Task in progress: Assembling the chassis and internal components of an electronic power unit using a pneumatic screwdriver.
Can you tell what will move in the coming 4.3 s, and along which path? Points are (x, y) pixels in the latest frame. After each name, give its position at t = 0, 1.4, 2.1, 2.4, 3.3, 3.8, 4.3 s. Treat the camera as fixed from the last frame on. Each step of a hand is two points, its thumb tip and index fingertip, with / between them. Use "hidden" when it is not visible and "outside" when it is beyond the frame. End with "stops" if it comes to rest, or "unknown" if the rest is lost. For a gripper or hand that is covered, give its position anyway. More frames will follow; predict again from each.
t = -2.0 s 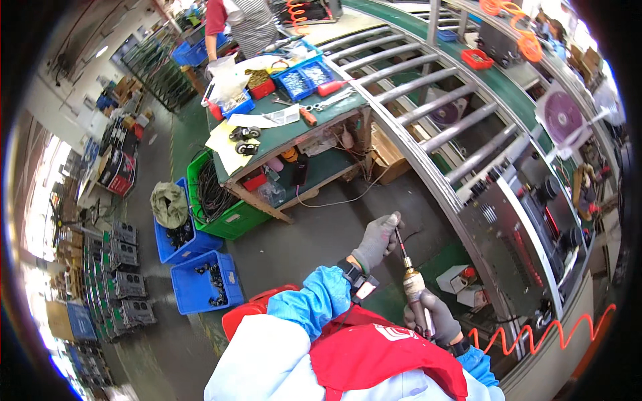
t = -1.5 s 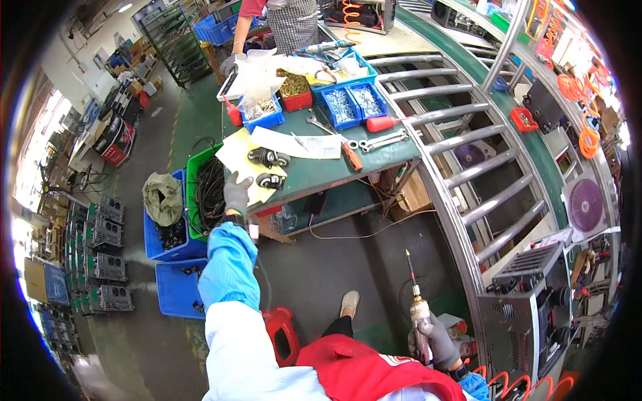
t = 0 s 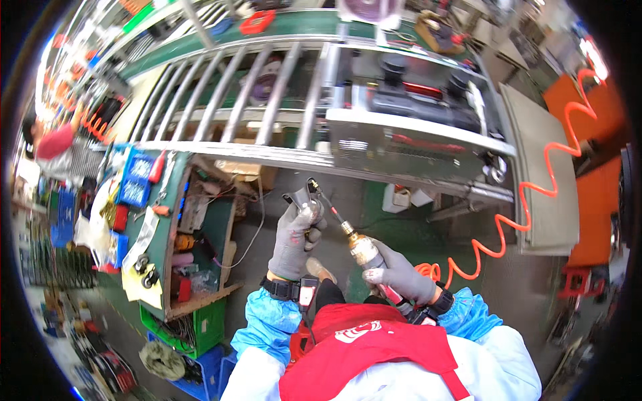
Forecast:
pneumatic screwdriver: (365, 253) (463, 234) (461, 233) (460, 233) (445, 274) (445, 271) (443, 250)
caster wheel: (304, 195) (454, 188) stops
brass screw: hidden hidden hidden hidden (427, 220) (429, 218) (439, 199)
left hand: (314, 206)/(318, 209) (458, 197)/(452, 186) (457, 195)/(450, 184) (453, 196)/(446, 185) (423, 213)/(427, 214) (425, 213)/(431, 216) (435, 200)/(436, 216)
right hand: (364, 276)/(359, 240) (463, 238)/(456, 230) (459, 237)/(456, 226) (456, 241)/(457, 227) (443, 287)/(442, 266) (443, 284)/(444, 262) (440, 259)/(442, 241)

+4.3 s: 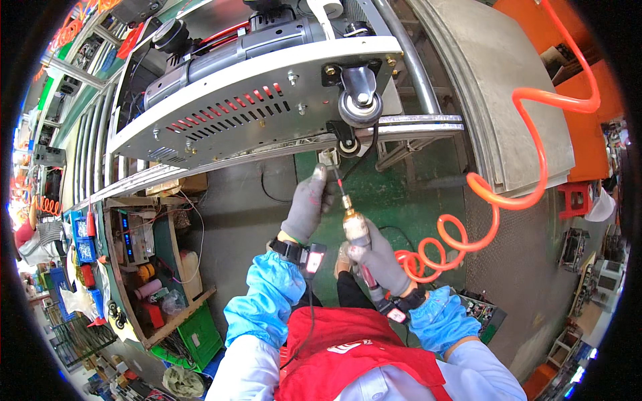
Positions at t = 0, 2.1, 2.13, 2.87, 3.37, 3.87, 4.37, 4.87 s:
pneumatic screwdriver: (356, 233) (225, 292) (219, 291) (134, 303) (151, 296) (149, 280) (176, 273) (182, 241)
caster wheel: (121, 320) (121, 320) (121, 320) (121, 320) (129, 316) (95, 218) (119, 201) (132, 164)
brass screw: hidden (166, 242) (161, 244) (108, 278) (119, 260) (109, 210) (136, 187) hidden
left hand: (319, 167)/(333, 186) (157, 240)/(162, 234) (153, 241)/(157, 235) (127, 321)/(132, 316) (125, 312)/(128, 313) (102, 226)/(111, 238) (130, 210)/(134, 223) (138, 171)/(144, 178)
right hand: (349, 249)/(356, 217) (223, 320)/(229, 273) (218, 320)/(223, 274) (132, 316)/(144, 303) (144, 309)/(158, 290) (145, 302)/(152, 266) (169, 295)/(179, 255) (171, 254)/(184, 226)

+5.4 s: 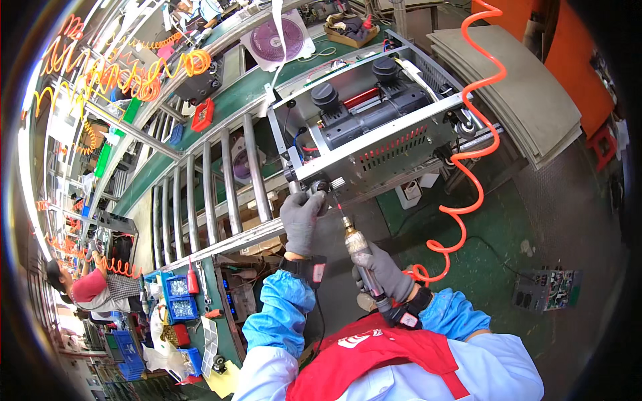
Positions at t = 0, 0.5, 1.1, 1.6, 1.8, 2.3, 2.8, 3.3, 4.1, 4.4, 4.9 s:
pneumatic screwdriver: (359, 251) (358, 248) (376, 282) (372, 293) (371, 292) (368, 289) (365, 252) (354, 248) (364, 272) (369, 292) (340, 327)
caster wheel: (318, 185) (321, 187) (324, 197) stops
brass screw: hidden hidden hidden (321, 246) (320, 247) (323, 217) (326, 182) (323, 178) hidden hidden hidden
left hand: (319, 194)/(315, 205) (324, 194)/(322, 204) (303, 237)/(312, 233) (312, 237)/(321, 236) (314, 237)/(323, 238) (309, 236)/(323, 233) (351, 231)/(364, 241) (352, 232)/(363, 249) (311, 247)/(318, 239) (298, 261)/(309, 264) (280, 300)/(283, 300)
right hand: (357, 257)/(352, 250) (356, 253)/(354, 249) (376, 299)/(372, 276) (372, 313)/(367, 287) (371, 312)/(366, 286) (378, 298)/(366, 299) (358, 270)/(358, 243) (352, 260)/(350, 246) (363, 291)/(358, 264) (370, 314)/(365, 283) (341, 347)/(341, 316)

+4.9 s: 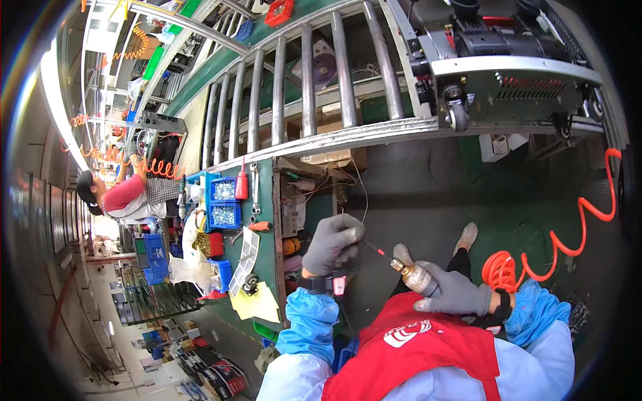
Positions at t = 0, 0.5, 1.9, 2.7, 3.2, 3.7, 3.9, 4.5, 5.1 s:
pneumatic screwdriver: (418, 280) (371, 294) (359, 281) (393, 279) (393, 282) (411, 278) (440, 275) (471, 249) (461, 196)
caster wheel: (250, 285) (250, 285) (256, 291) (260, 283) (262, 296) (324, 222) (388, 209) (445, 189) (443, 136)
brass screw: hidden (325, 254) (310, 235) (340, 228) (337, 230) (352, 209) (392, 196) (458, 172) hidden
left hand: (359, 228)/(360, 229) (324, 243)/(327, 246) (266, 293)/(264, 291) (254, 283)/(259, 276) (263, 291)/(267, 286) (328, 221)/(326, 217) (373, 199)/(375, 200) (432, 178)/(423, 184) (433, 129)/(430, 123)
right hand: (415, 306)/(420, 264) (368, 312)/(372, 284) (354, 298)/(359, 277) (386, 295)/(393, 276) (387, 298)/(391, 278) (407, 305)/(408, 265) (429, 302)/(435, 259) (465, 264)/(465, 240) (455, 198)/(454, 192)

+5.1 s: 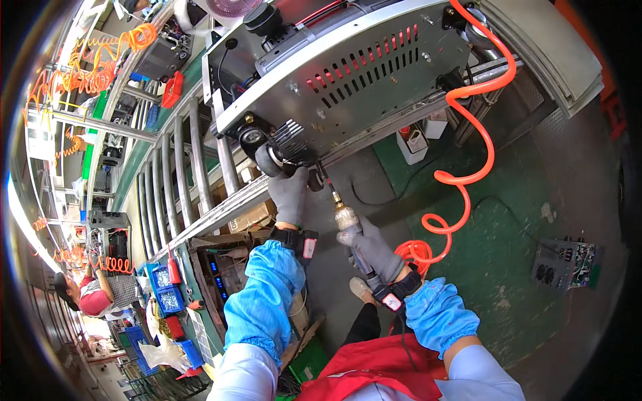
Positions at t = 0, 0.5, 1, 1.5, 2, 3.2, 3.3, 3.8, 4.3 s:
pneumatic screwdriver: (350, 228) (352, 227) (353, 226) (350, 227) (349, 227) (393, 291) (354, 296) (292, 312) (282, 306)
left hand: (300, 168)/(298, 163) (304, 169)/(304, 165) (301, 167)/(297, 168) (303, 166)/(299, 169) (305, 166)/(300, 168) (186, 318)/(188, 318) (174, 324)/(176, 324) (183, 321)/(182, 323) (167, 328)/(168, 327)
right hand: (340, 234)/(343, 225) (351, 230)/(345, 227) (352, 230)/(345, 226) (344, 234)/(343, 227) (343, 234)/(343, 232) (392, 307)/(395, 288) (352, 314)/(357, 293) (289, 329)/(299, 308) (279, 323)/(287, 300)

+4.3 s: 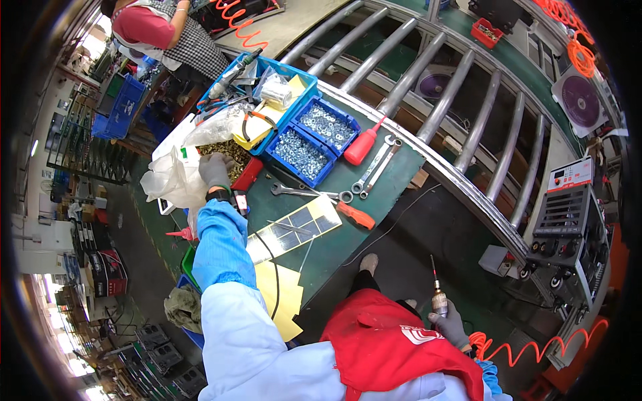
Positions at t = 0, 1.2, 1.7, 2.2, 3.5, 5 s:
pneumatic screwdriver: (439, 305) (495, 335) (500, 331) (505, 309) (542, 363) hidden
power unit chassis: (570, 236) (570, 236) (570, 236) (570, 236) (570, 236) (556, 269)
brass screw: hidden (519, 281) (527, 282) (531, 269) hidden hidden
left hand: (219, 153)/(219, 153) (517, 282)/(520, 272) (525, 293)/(525, 283) (512, 312)/(507, 309) (512, 256)/(503, 266) (539, 318)/(534, 300)
right hand: (430, 316)/(438, 300) (486, 351)/(497, 325) (498, 345)/(495, 324) (499, 314)/(507, 301) (535, 366)/(542, 363) (598, 237)/(595, 235)

